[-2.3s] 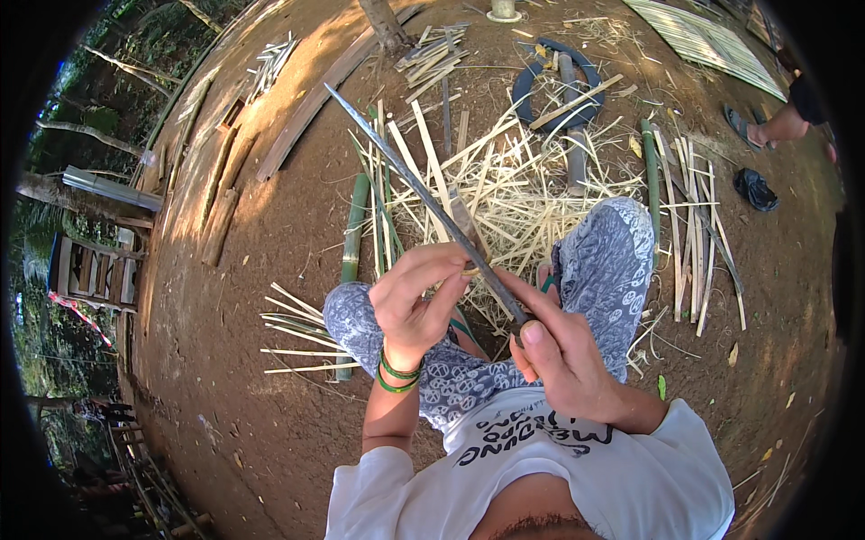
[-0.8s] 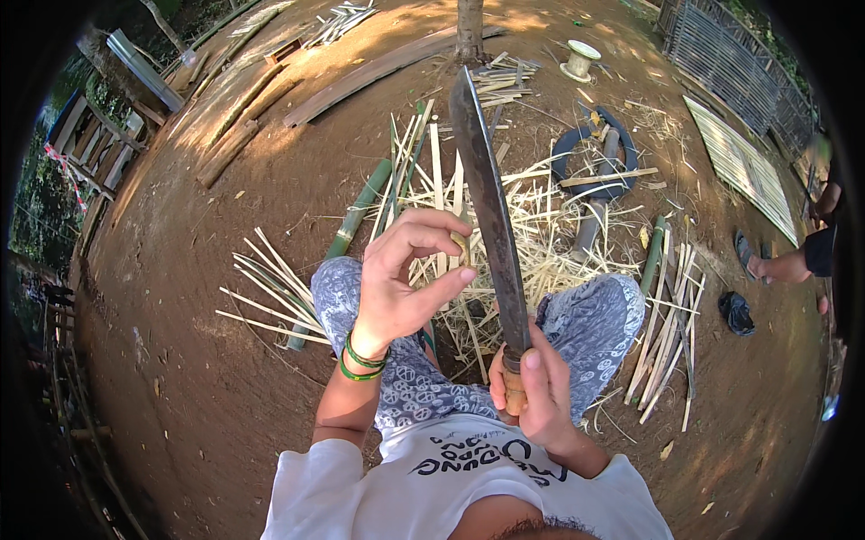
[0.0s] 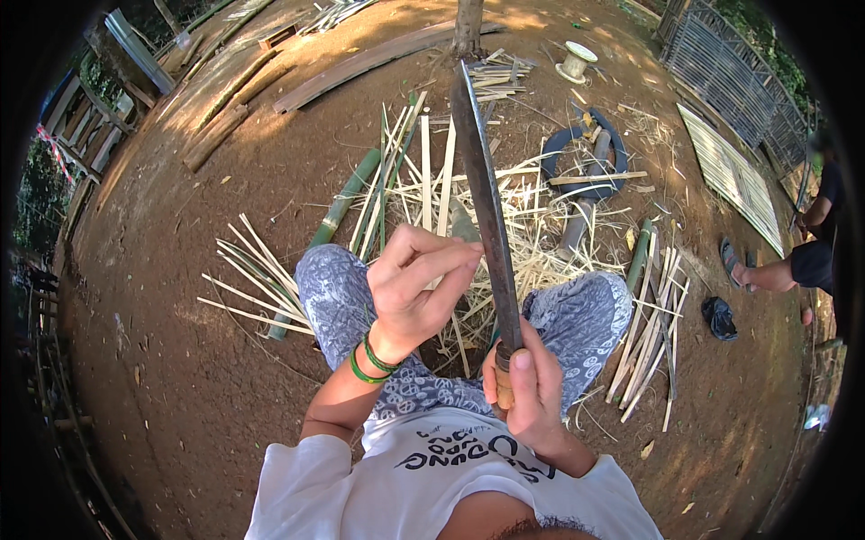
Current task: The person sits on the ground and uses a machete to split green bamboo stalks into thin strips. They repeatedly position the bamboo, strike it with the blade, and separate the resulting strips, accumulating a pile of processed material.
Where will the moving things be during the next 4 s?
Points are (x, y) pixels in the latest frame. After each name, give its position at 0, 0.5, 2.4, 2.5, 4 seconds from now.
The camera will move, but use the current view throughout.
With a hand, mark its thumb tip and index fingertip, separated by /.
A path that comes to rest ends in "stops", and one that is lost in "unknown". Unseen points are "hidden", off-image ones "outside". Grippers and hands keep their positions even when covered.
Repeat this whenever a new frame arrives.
machete with wooden handle: (491, 223) (489, 223) (511, 224) (510, 218) (463, 223)
long bamboo strip: (462, 227) (463, 223) (478, 215) (478, 211) (458, 158)
left hand: (470, 258)/(473, 246) (470, 257)/(469, 246) (622, 183)/(661, 136) (608, 181)/(647, 137) (408, 135)/(404, 125)
right hand: (522, 349)/(492, 309) (523, 348)/(498, 303) (528, 309)/(522, 274) (523, 307)/(518, 274) (468, 236)/(466, 247)

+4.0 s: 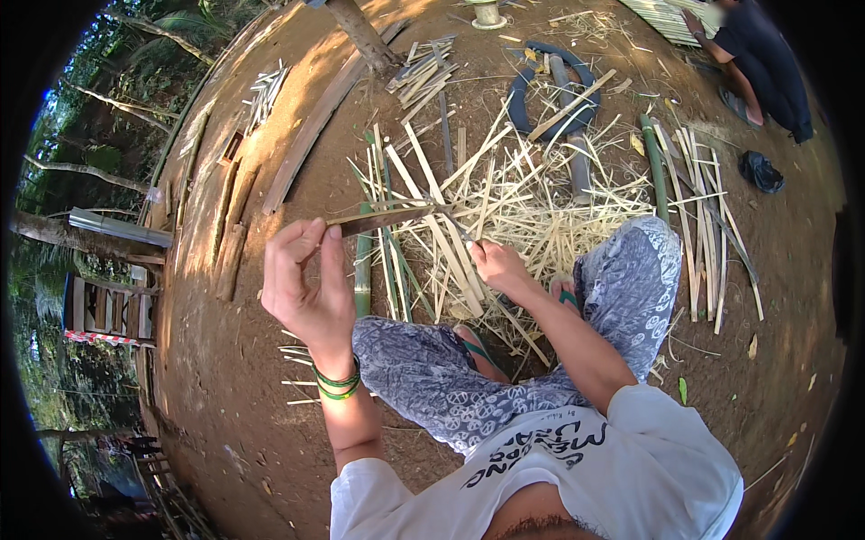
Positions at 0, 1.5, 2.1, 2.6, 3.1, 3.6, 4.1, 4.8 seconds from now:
machete with wooden handle: (465, 235) (494, 204) (462, 127) (469, 236) (466, 254) (468, 280) (467, 284) (477, 265)
long bamboo strip: (385, 219) (355, 188) (372, 208) (429, 254) (432, 270) (438, 279) stops
left hand: (330, 230)/(319, 227) (247, 183)/(236, 178) (336, 200)/(328, 192) (426, 273)/(424, 240) (437, 284)/(437, 253) (445, 293)/(450, 262) (453, 295)/(455, 266) (423, 284)/(448, 257)
right hand: (475, 246)/(482, 254) (494, 180)/(484, 204) (484, 146)/(475, 167) (541, 333)/(517, 320) (544, 347)/(524, 332) (544, 360)/(544, 323) (545, 365)/(548, 321) (555, 351)/(534, 338)

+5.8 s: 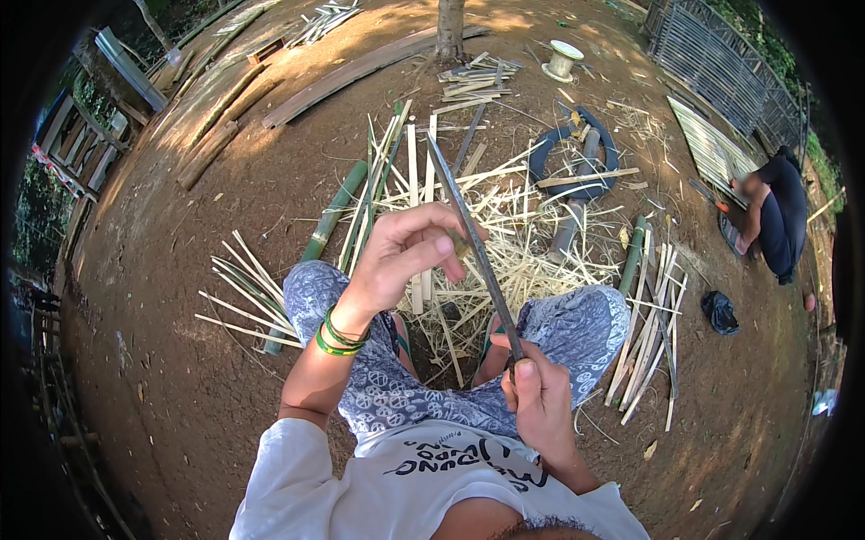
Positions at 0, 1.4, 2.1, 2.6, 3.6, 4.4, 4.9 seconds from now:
machete with wooden handle: (480, 256) (489, 263) (509, 308) (471, 280) (453, 290) (479, 275) (477, 274)
long bamboo strip: (458, 246) (470, 246) hidden hidden (429, 263) (433, 256) (431, 254)
left hand: (446, 239)/(471, 235) (474, 254)/(488, 239) (527, 202)/(566, 130) (418, 228)/(424, 180) (436, 292)/(434, 282) (449, 287)/(449, 274) (450, 288)/(452, 274)
right hand: (515, 360)/(499, 345) (519, 362)/(515, 347) (524, 364)/(511, 358) (515, 368)/(505, 363) (505, 377)/(503, 359) (526, 369)/(495, 367) (520, 366)/(493, 363)

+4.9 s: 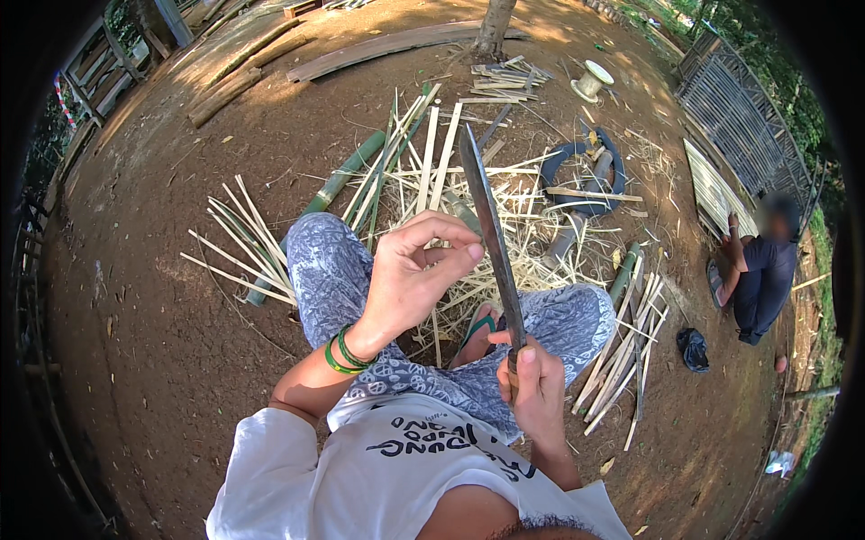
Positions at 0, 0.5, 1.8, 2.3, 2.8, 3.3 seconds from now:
machete with wooden handle: (496, 250) (495, 249) (504, 250) (479, 210) (467, 197) (469, 178)
long bamboo strip: (464, 219) (464, 218) hidden hidden (471, 120) (467, 80)
thin brown bamboo splint: hidden hidden hidden hidden (500, 111) (528, 99)
left hand: (475, 254)/(480, 242) (476, 254)/(478, 244) (632, 206)/(680, 163) (457, 63)/(508, 58) (505, 112)/(519, 96) (504, 67)/(520, 53)
right hand: (524, 343)/(494, 339) (522, 343)/(495, 339) (521, 320)/(511, 318) (493, 256)/(487, 275) (473, 208)/(466, 234) (484, 192)/(455, 216)

